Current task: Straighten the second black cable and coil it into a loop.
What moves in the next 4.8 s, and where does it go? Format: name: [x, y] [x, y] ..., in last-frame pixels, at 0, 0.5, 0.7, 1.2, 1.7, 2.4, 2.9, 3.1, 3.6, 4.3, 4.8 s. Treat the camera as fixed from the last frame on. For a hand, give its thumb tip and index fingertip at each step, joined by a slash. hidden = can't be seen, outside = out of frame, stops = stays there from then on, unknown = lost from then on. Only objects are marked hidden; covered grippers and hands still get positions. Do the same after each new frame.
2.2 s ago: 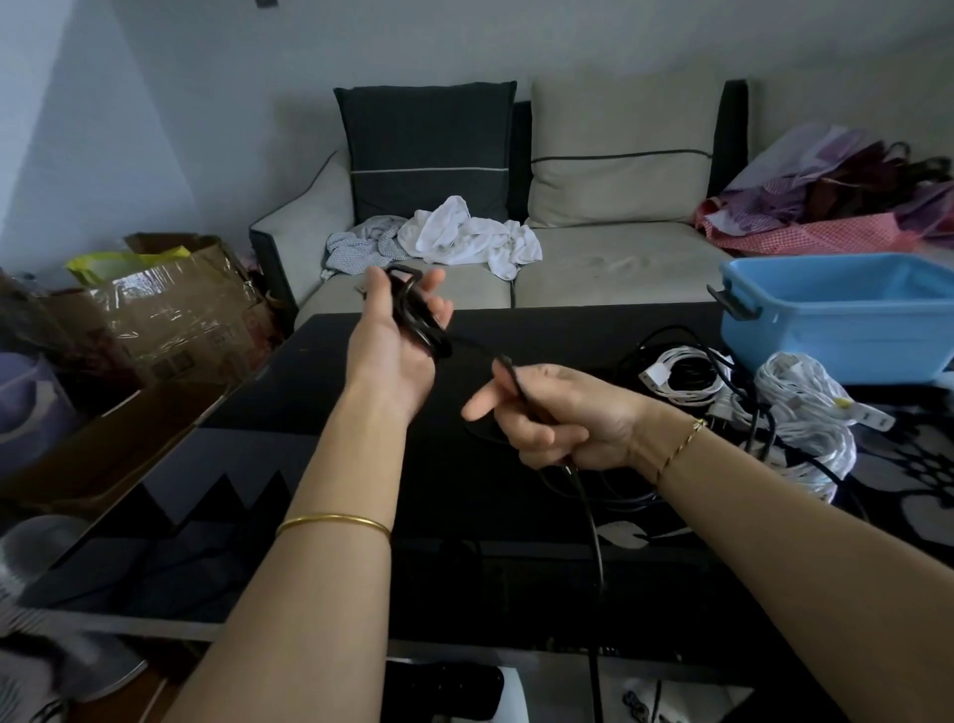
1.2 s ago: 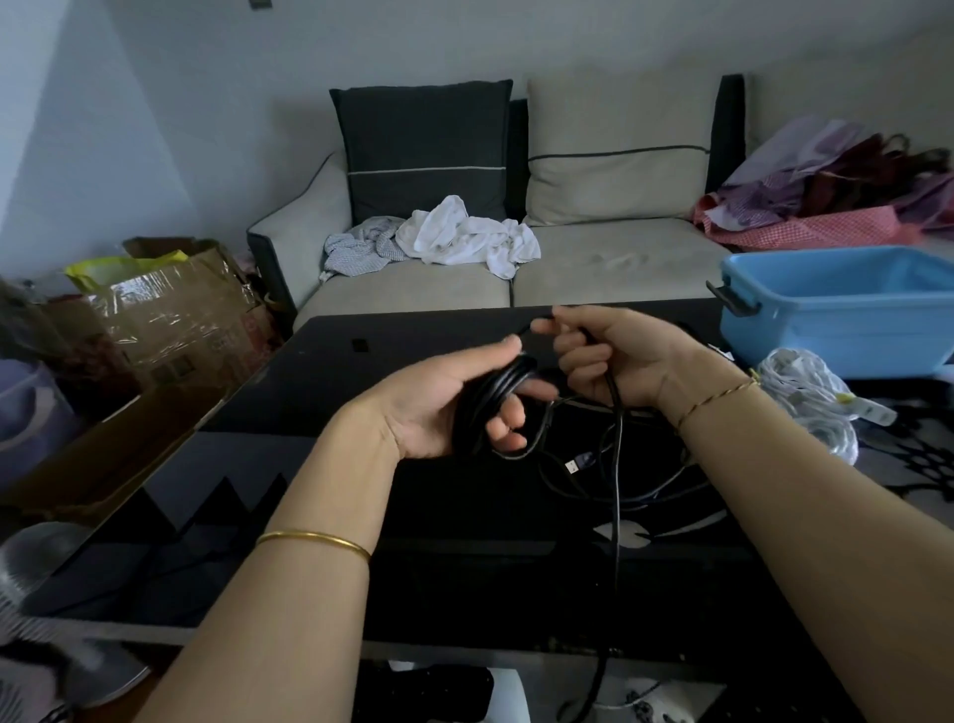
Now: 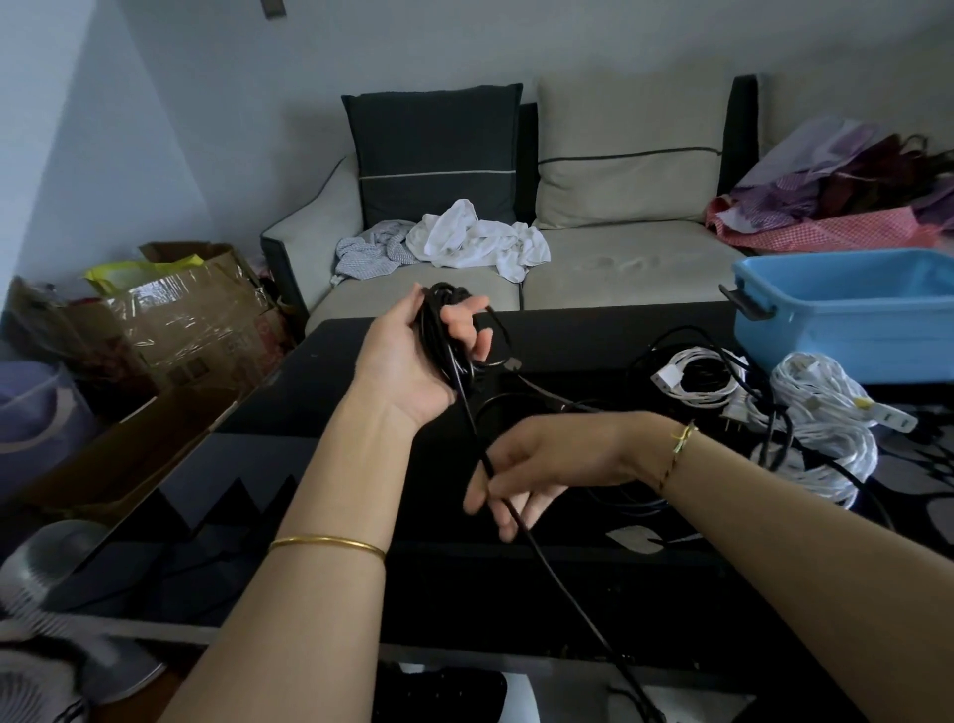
black USB cable: [444, 335] [498, 385] [492, 393] [443, 383] [441, 339] [455, 402] [447, 362] [475, 386] [501, 406] [495, 375] [511, 392]
left hand: [429, 283]/[494, 298] [511, 317]/[554, 387] [512, 330]/[548, 404] [440, 314]/[464, 356] [422, 282]/[491, 301] [464, 348]/[485, 387] [425, 300]/[489, 319] [465, 313]/[519, 358] [513, 364]/[538, 429] [478, 317]/[504, 349] [484, 289]/[514, 345]
right hand: [489, 483]/[474, 507] [508, 456]/[530, 463] [520, 424]/[535, 424] [526, 334]/[524, 348] [494, 470]/[482, 488] [511, 356]/[506, 379] [477, 461]/[454, 469] [529, 437]/[532, 447] [531, 395]/[523, 388] [500, 326]/[481, 324] [510, 357]/[493, 347]

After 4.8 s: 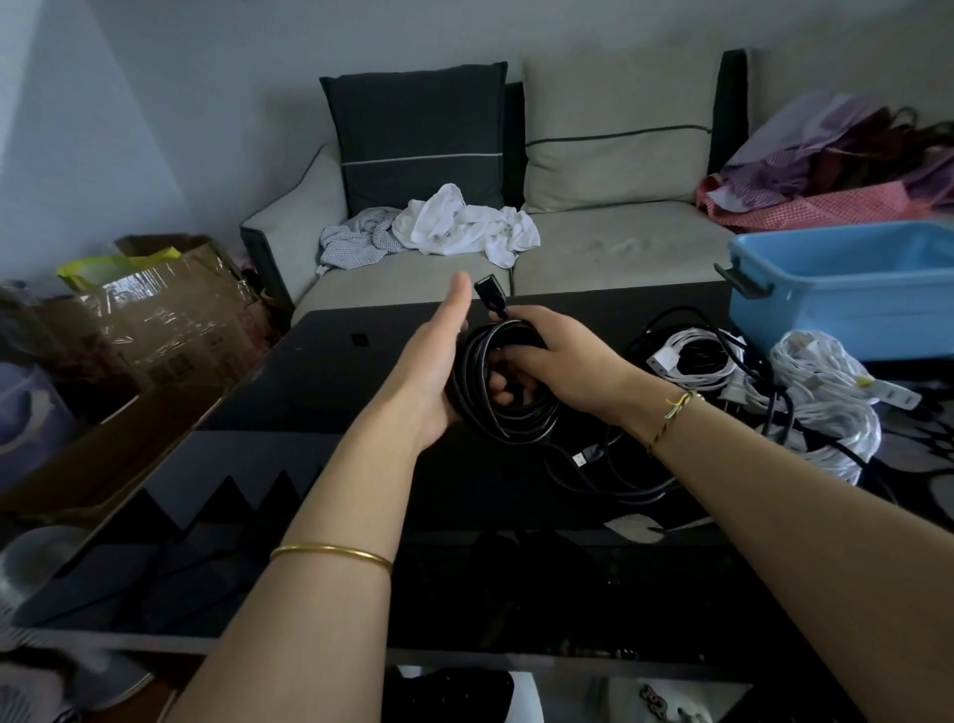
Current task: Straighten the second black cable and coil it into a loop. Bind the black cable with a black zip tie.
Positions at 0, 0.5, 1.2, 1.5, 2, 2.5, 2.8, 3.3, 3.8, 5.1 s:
black USB cable: [502, 382] [514, 401] [504, 349] [536, 355] [582, 389] [694, 341] [712, 355] [753, 346] [793, 367] [793, 284]
left hand: [470, 272]/[504, 332] [468, 318]/[466, 333] [451, 334]/[484, 340] [462, 358]/[492, 373] [592, 319]/[580, 353] [690, 313]/[688, 328] [712, 308]/[708, 326] [739, 291]/[748, 317] [775, 297]/[783, 322] [759, 224]/[769, 241]
right hand: [501, 345]/[482, 334] [488, 356]/[482, 332] [526, 332]/[529, 331] [546, 340]/[560, 330] [581, 347]/[581, 318] [691, 343]/[711, 344] [714, 341]/[727, 352] [761, 345]/[768, 348] [797, 346]/[798, 342] outside/[953, 365]

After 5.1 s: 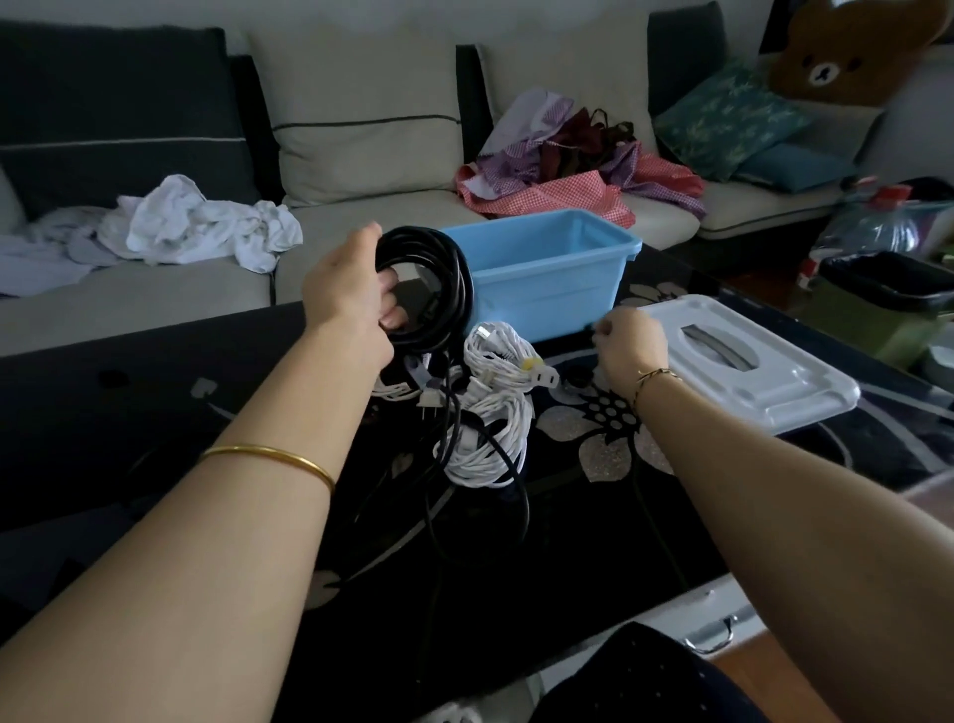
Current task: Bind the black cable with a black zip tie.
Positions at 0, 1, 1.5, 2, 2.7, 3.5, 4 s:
black USB cable: [425, 289] [75, 419] [103, 413] [120, 399] [114, 358] [138, 355] [114, 378]
black zip tie: [599, 328] [60, 486] hidden hidden hidden hidden [99, 370]
left hand: [378, 228]/[386, 247] outside [25, 338]/[22, 414] [57, 330]/[44, 405] [52, 296]/[64, 365] [68, 297]/[86, 375] [32, 303]/[63, 362]
right hand: [610, 334]/[598, 334] [78, 478]/[44, 472] [95, 427]/[75, 428] [204, 458]/[164, 450] [185, 361]/[173, 363] [184, 338]/[177, 374] [124, 370]/[132, 354]

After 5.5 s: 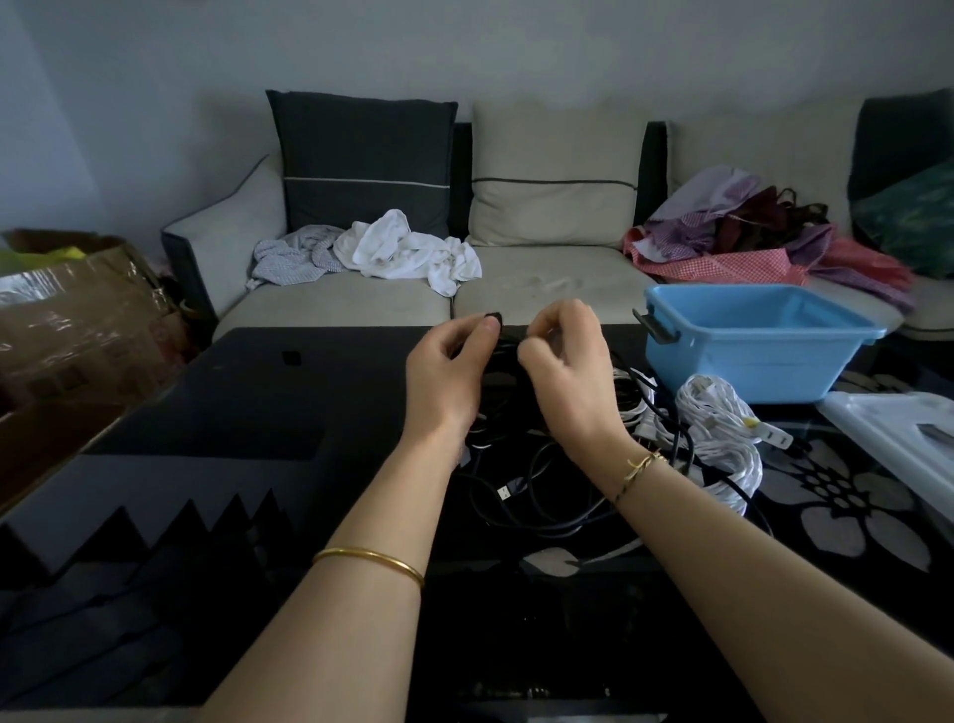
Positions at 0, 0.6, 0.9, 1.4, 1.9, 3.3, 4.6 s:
black USB cable: [504, 385] [526, 389] [523, 390] [525, 406] [491, 377] [527, 399] [539, 399]
black zip tie: [496, 321] [527, 325] [513, 336] [519, 351] [502, 364] [548, 309] [531, 331]
left hand: [491, 319]/[499, 317] [514, 325]/[528, 315] [501, 328]/[517, 354] [532, 356]/[532, 353] [480, 334]/[481, 348] [519, 353]/[528, 338] [537, 357]/[528, 336]
right hand: [519, 342]/[528, 337] [531, 305]/[521, 330] [514, 321]/[515, 357] [522, 330]/[526, 349] [510, 368]/[508, 359] [530, 311]/[537, 308] [538, 318]/[534, 324]

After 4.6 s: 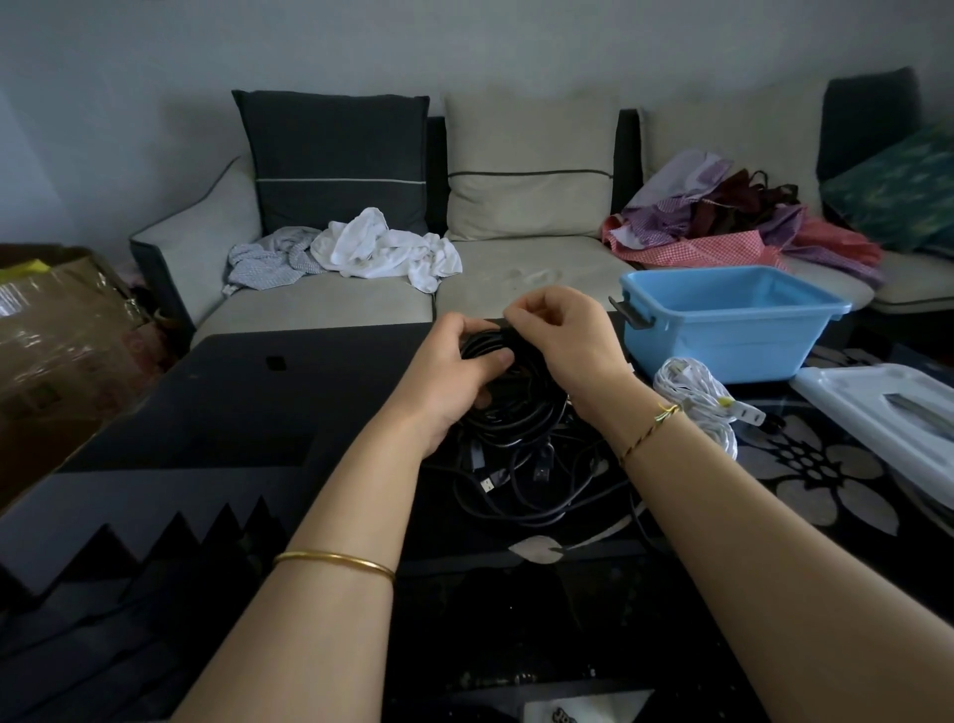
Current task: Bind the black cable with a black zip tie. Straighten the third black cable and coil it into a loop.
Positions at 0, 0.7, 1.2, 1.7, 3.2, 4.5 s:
black USB cable: [514, 391] [482, 414] [492, 381] [483, 340] [485, 381] [485, 381]
black zip tie: [504, 323] [478, 358] hidden hidden hidden hidden
black USB cable: [529, 489] [529, 489] [529, 489] [527, 478] [525, 474] [430, 385]
left hand: [510, 348]/[500, 328] [463, 360]/[472, 361] [458, 323]/[456, 331] [455, 404]/[446, 407] [470, 454]/[469, 467] [269, 389]/[285, 369]
right hand: [509, 310]/[506, 316] [478, 374]/[478, 353] [488, 353]/[487, 369] [496, 331]/[503, 343] [593, 367]/[570, 357] [483, 237]/[507, 227]

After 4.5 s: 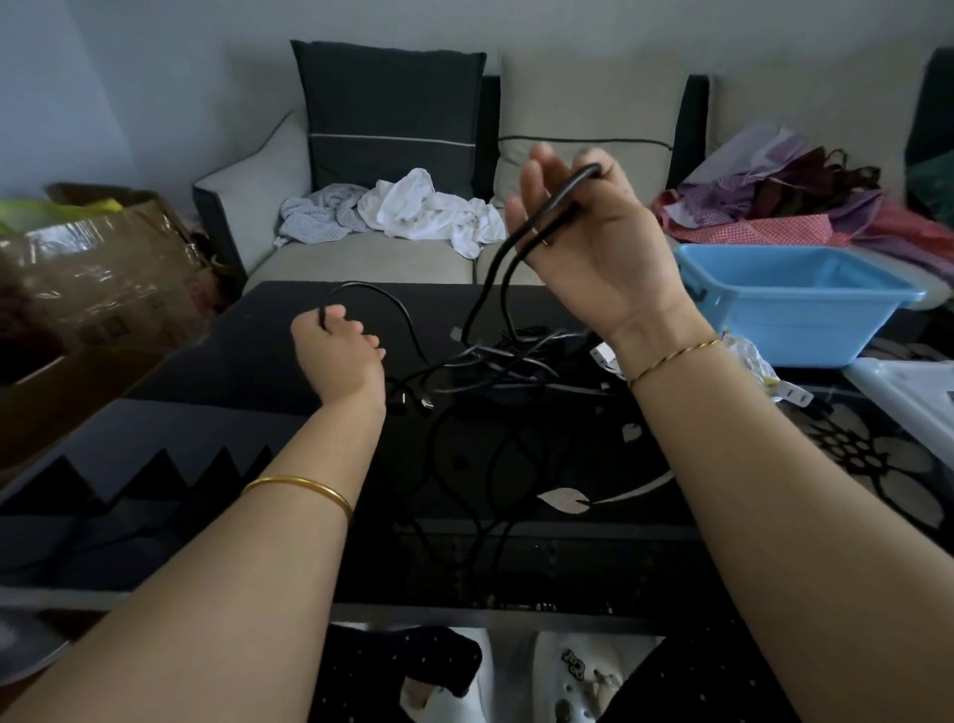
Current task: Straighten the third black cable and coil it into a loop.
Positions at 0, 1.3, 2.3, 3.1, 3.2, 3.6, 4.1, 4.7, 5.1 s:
black USB cable: [484, 321] [400, 470] [404, 456] [471, 355] [504, 358] [528, 313] [507, 366] [544, 361] [516, 320]
left hand: [325, 324]/[341, 308] [325, 408]/[328, 417] [250, 365]/[254, 370] [380, 222]/[441, 258] [428, 238]/[476, 273] [501, 224]/[509, 192] [444, 232]/[439, 217] [532, 295]/[552, 327] [427, 207]/[483, 194]
right hand: [546, 183]/[574, 170] [412, 370]/[413, 381] [502, 370]/[502, 351] [483, 265]/[449, 260] [529, 246]/[500, 232] [505, 351]/[505, 349] [513, 401]/[495, 411] [554, 286]/[561, 293] [526, 418]/[522, 411]

